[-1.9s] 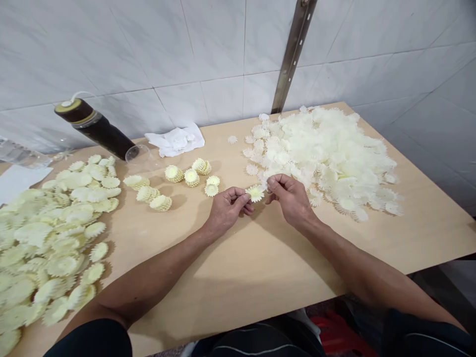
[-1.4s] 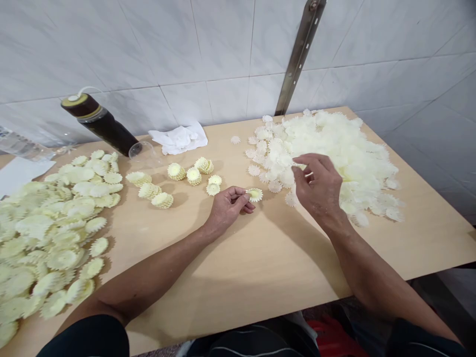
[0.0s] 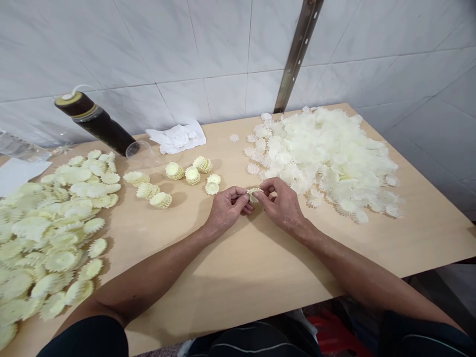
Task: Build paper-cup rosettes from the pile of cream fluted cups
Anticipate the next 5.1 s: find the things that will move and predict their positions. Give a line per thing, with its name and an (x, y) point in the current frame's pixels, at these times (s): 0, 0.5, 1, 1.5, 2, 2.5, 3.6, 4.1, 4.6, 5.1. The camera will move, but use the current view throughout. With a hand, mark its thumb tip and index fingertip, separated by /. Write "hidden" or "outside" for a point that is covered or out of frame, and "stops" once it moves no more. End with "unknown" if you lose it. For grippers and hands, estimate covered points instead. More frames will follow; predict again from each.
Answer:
right hand: (255, 191)/(261, 189) (259, 193)/(259, 195) (259, 190)/(257, 192) (291, 166)/(290, 169) (303, 162)/(300, 158) (254, 195)/(256, 196) (256, 193)/(253, 193) (282, 168)/(281, 178) (282, 171)/(283, 175) (256, 193)/(257, 188)

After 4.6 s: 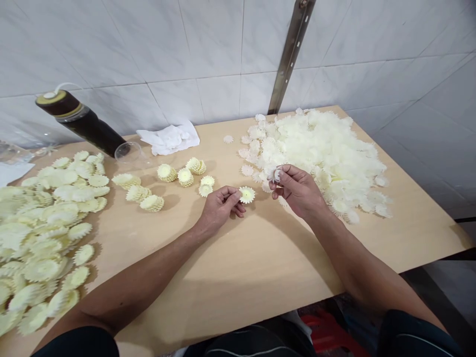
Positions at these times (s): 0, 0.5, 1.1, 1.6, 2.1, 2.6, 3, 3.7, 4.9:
translucent fluted paper cup: hidden hidden hidden hidden hidden (277, 175) (267, 182) hidden hidden
right hand: (275, 173)/(276, 177) (250, 195)/(251, 189) (249, 193)/(254, 205) (249, 194)/(255, 194) (254, 187)/(256, 195) (279, 172)/(282, 176) (269, 180)/(268, 176) (284, 172)/(282, 170) (248, 199)/(250, 192)

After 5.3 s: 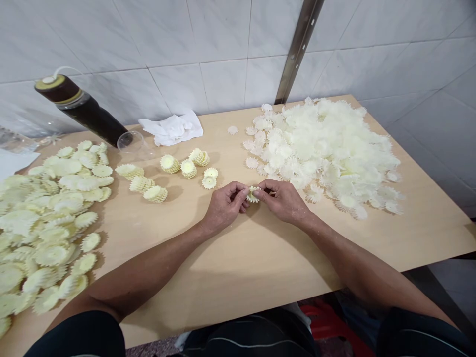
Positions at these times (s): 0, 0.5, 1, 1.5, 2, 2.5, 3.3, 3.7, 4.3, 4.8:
thin wooden pick: hidden hidden hidden hidden hidden (315, 167) hidden hidden hidden (329, 162)
translucent fluted paper cup: hidden hidden hidden (261, 179) (286, 167) hidden hidden hidden hidden hidden
left hand: (251, 189)/(249, 194) (252, 189)/(249, 192) (251, 185)/(247, 191) (249, 183)/(243, 191) (249, 183)/(243, 190) (248, 182)/(244, 190) (254, 192)/(250, 193) (250, 185)/(246, 189) stops
right hand: (253, 190)/(255, 198) (254, 186)/(257, 190) (251, 188)/(250, 187) (265, 174)/(265, 184) (282, 167)/(282, 172) (293, 162)/(290, 158) (256, 187)/(261, 200) (255, 188)/(260, 188) (267, 174)/(268, 182) (324, 160)/(311, 157)

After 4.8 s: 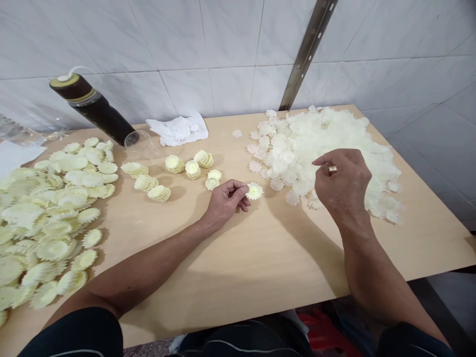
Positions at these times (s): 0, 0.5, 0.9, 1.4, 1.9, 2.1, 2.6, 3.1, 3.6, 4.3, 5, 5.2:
small stack of cream fluted cups: (254, 191) (255, 197) (256, 197) (256, 192) (255, 189) (255, 190) (256, 189) (253, 195) (247, 209) stops
thin wooden pick: (332, 170) (260, 193) hidden hidden hidden hidden hidden hidden hidden hidden (272, 184) (270, 185)
translucent fluted paper cup: hidden hidden hidden hidden hidden hidden (269, 181) (275, 177) (258, 193) stops
left hand: (252, 187)/(248, 191) (254, 193)/(252, 195) (256, 193)/(254, 198) (255, 187)/(251, 197) (257, 191)/(253, 195) (261, 196)/(252, 196) (259, 191)/(249, 194) (257, 198)/(251, 192) (259, 196)/(255, 201) (261, 196)/(255, 202) (260, 195)/(254, 196) (261, 196)/(252, 199)
right hand: (328, 167)/(315, 164) (255, 195)/(257, 199) (256, 192)/(262, 206) (256, 191)/(267, 186) (257, 190)/(257, 193) (259, 190)/(259, 196) (271, 178)/(272, 186) (277, 176)/(277, 181) (257, 197)/(262, 194) (258, 195)/(259, 188) (262, 190)/(263, 183) (261, 191)/(261, 184)

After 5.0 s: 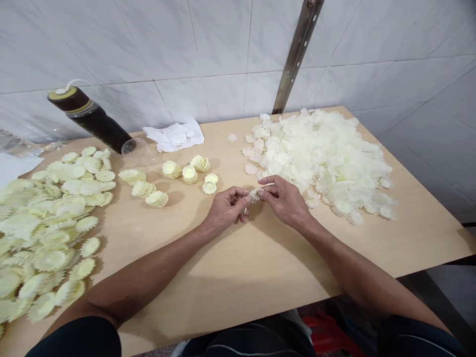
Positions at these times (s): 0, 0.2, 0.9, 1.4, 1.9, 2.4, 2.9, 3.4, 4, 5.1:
small stack of cream fluted cups: (245, 210) (245, 211) (245, 210) (246, 207) (243, 195) (248, 199) (249, 200) (254, 197) (251, 194) (252, 200)
thin wooden pick: (267, 185) (265, 187) (294, 173) (290, 185) (275, 190) (254, 197) (254, 196) hidden hidden hidden
translucent fluted paper cup: (254, 195) (253, 198) (255, 196) (272, 187) hidden hidden hidden hidden hidden hidden
left hand: (256, 197)/(250, 198) (256, 198)/(248, 201) (255, 196)/(248, 200) (251, 192)/(249, 198) (246, 192)/(246, 185) (247, 201)/(248, 188) (250, 195)/(248, 196) (253, 196)/(251, 196) (251, 192)/(247, 196) (253, 196)/(249, 194)
right hand: (258, 192)/(259, 185) (257, 193)/(257, 186) (287, 170)/(283, 165) (275, 180)/(271, 182) (262, 189)/(263, 185) (250, 198)/(248, 196) (248, 199)/(251, 201) (254, 194)/(256, 205) (255, 191)/(254, 197) (268, 181)/(267, 182)

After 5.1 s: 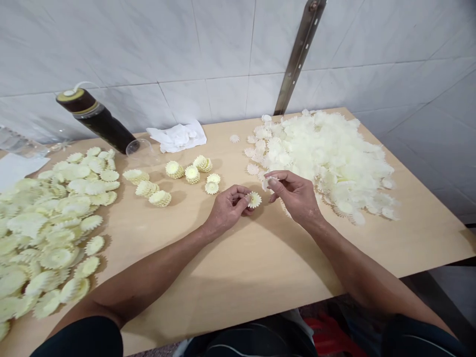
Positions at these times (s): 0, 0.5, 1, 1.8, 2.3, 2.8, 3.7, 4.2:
small stack of cream fluted cups: (254, 199) (247, 202) (248, 206) (251, 197) (253, 198) (253, 197) (252, 196) (250, 191)
translucent fluted paper cup: (266, 182) (256, 195) (253, 198) hidden hidden hidden hidden hidden
left hand: (255, 196)/(250, 194) (258, 197)/(253, 199) (254, 197)/(247, 201) (254, 195)/(247, 195) (255, 196)/(250, 196) (255, 194)/(250, 198) (254, 192)/(250, 198) (248, 185)/(243, 194)
right hand: (270, 180)/(269, 182) (258, 192)/(264, 200) (256, 194)/(259, 202) (254, 197)/(256, 192) (252, 196)/(255, 201) (256, 194)/(262, 207) (253, 194)/(256, 197) (281, 173)/(282, 181)

